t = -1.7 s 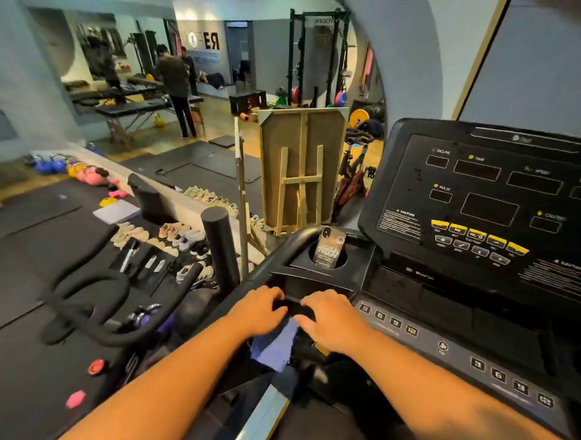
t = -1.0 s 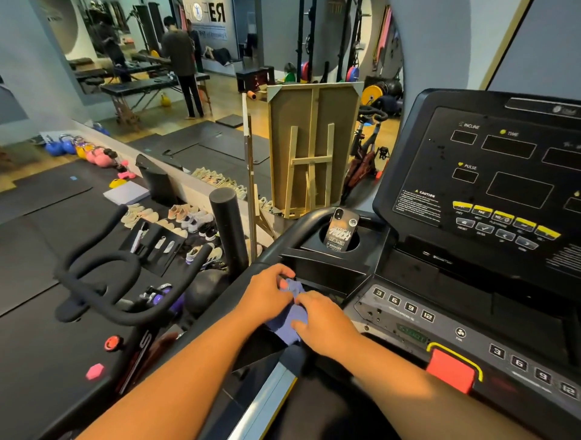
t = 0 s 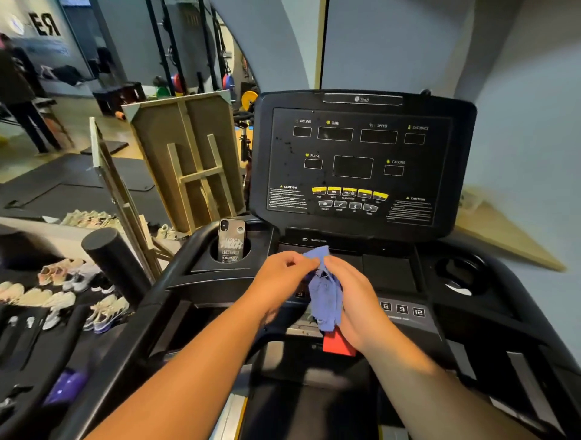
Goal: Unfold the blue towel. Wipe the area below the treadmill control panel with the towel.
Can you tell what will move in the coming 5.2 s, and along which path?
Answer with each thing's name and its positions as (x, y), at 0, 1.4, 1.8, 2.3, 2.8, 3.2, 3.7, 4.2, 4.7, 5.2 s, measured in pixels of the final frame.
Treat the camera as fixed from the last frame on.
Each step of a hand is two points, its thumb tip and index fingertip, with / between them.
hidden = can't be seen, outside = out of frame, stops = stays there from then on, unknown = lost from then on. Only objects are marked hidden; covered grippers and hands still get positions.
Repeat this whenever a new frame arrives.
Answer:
blue towel: (324, 290) (317, 296) (283, 287) (300, 327) (281, 255) (279, 311) (278, 310) (284, 306) (298, 308) (317, 304)
left hand: (320, 260)/(312, 276) (313, 281)/(304, 282) (289, 256)/(288, 264) (292, 277)/(292, 274) (218, 322)/(222, 325) (213, 323)/(215, 347) (211, 329)/(209, 348) stops
right hand: (320, 256)/(313, 262) (328, 281)/(317, 273) (320, 295)/(313, 277) (285, 295)/(301, 302) (287, 277)/(280, 277) (253, 351)/(257, 308) (262, 338)/(256, 307) (263, 334)/(263, 301) (277, 336)/(280, 306) (295, 311)/(301, 281)

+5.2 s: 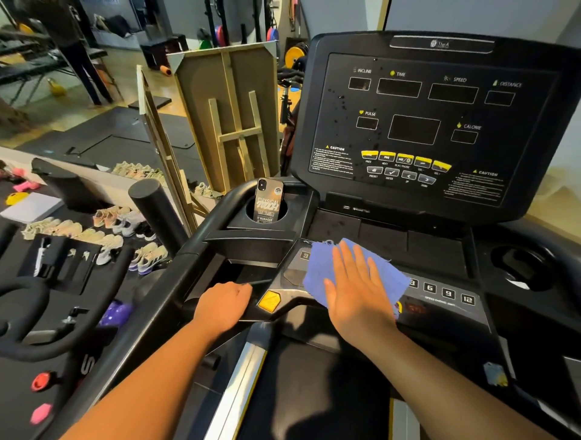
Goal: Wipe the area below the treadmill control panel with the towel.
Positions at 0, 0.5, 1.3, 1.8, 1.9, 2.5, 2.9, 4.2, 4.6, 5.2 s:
blue towel: (354, 275) (376, 280) (367, 278) (348, 272) (324, 267) (315, 269) (362, 275) (410, 290) (430, 292) (327, 267)
left hand: (245, 283)/(242, 306) (243, 284)/(239, 305) (242, 282)/(239, 302) (242, 286)/(239, 299) (244, 289)/(241, 295) (242, 292)/(240, 302) (239, 289)/(237, 305) (242, 289)/(240, 300) (240, 287)/(237, 302) (243, 290)/(241, 294)
right hand: (330, 279)/(339, 249) (347, 289)/(361, 257) (332, 275)/(355, 244) (315, 267)/(339, 238) (289, 264)/(312, 233) (282, 277)/(304, 248) (331, 266)/(358, 242) (380, 292)/(396, 259) (395, 278)/(422, 254) (295, 275)/(307, 242)

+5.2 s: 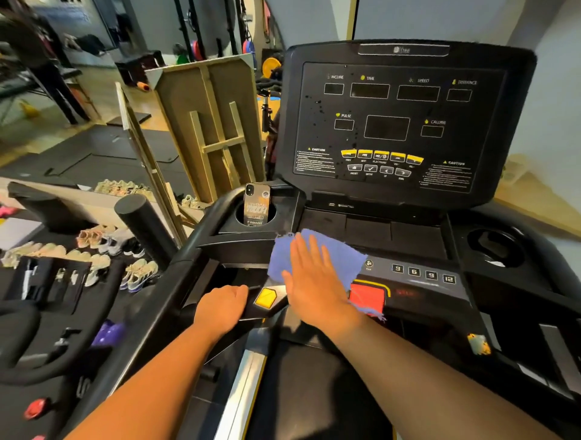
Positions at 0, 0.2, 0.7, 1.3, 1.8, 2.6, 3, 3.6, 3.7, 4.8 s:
blue towel: (318, 261) (313, 279) (305, 281) (319, 256) (389, 266) (442, 280) (335, 263) (401, 279) (371, 272) (344, 278)
left hand: (239, 291)/(237, 295) (239, 293)/(236, 298) (239, 293)/(237, 302) stops
right hand: (288, 272)/(297, 239) (294, 302)/(292, 271) (285, 306)/(280, 277) (290, 261)/(301, 229) (362, 269)/(374, 241) (437, 292)/(456, 266) (303, 267)/(322, 235) (370, 284)/(386, 268) (338, 277)/(357, 254) (327, 300)/(324, 268)

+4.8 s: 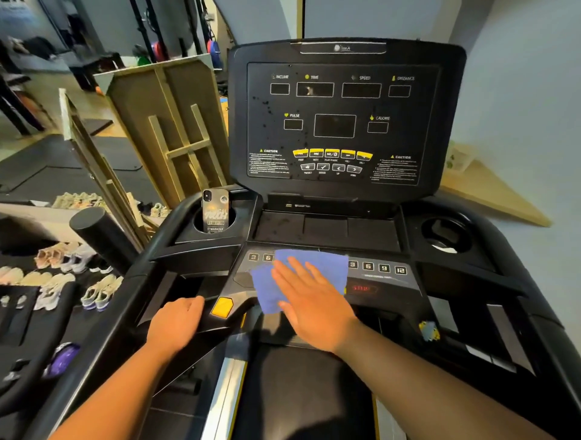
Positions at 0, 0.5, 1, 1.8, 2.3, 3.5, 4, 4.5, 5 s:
blue towel: (300, 279) (359, 274) (387, 268) (388, 277) (267, 268) (347, 270) (316, 274) (368, 275) (273, 278)
right hand: (285, 303)/(281, 270) (329, 288)/(337, 262) (364, 271)/(375, 249) (360, 288)/(370, 268) (239, 291)/(243, 259) (315, 271)/(330, 254) (295, 297)/(293, 273) (336, 283)/(345, 261) (252, 314)/(248, 274)

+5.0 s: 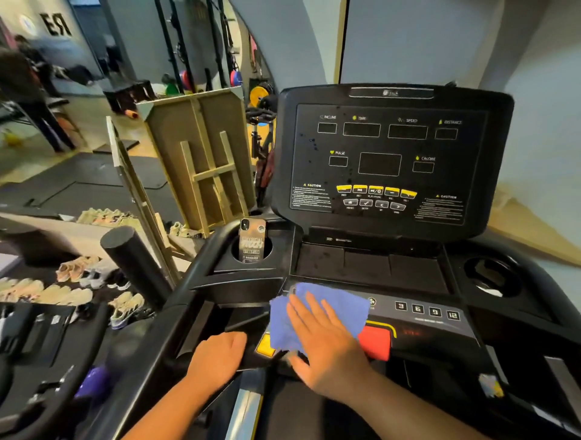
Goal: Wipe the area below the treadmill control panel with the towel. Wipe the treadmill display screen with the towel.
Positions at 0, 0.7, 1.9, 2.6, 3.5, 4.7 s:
blue towel: (319, 316) (344, 267) (304, 174) (311, 148) (296, 168) (342, 180)
left hand: (235, 333)/(231, 351) (261, 243)/(266, 250) (267, 242)/(267, 250) (268, 239)/(269, 247) (268, 238)/(268, 248) (268, 243)/(266, 256)
right hand: (297, 353)/(292, 309) (355, 234)/(340, 237) (303, 200)/(287, 172) (314, 169)/(296, 139) (295, 191)/(276, 167) (345, 204)/(324, 180)

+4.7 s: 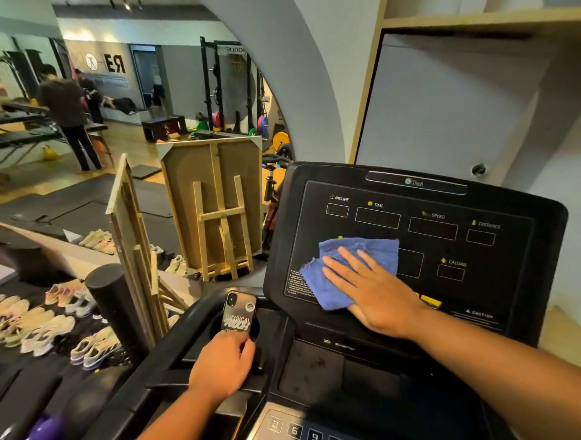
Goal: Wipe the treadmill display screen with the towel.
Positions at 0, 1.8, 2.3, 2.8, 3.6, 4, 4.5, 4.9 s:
blue towel: (350, 270) (382, 208) (461, 212) (342, 192) (292, 233) (372, 202) (389, 258) (414, 293)
right hand: (351, 300)/(328, 267) (370, 233)/(375, 197) (416, 207)/(452, 187) (329, 221)/(327, 185) (275, 262)/(272, 228) (349, 232)/(352, 194) (388, 285)/(372, 251) (414, 322)/(390, 289)

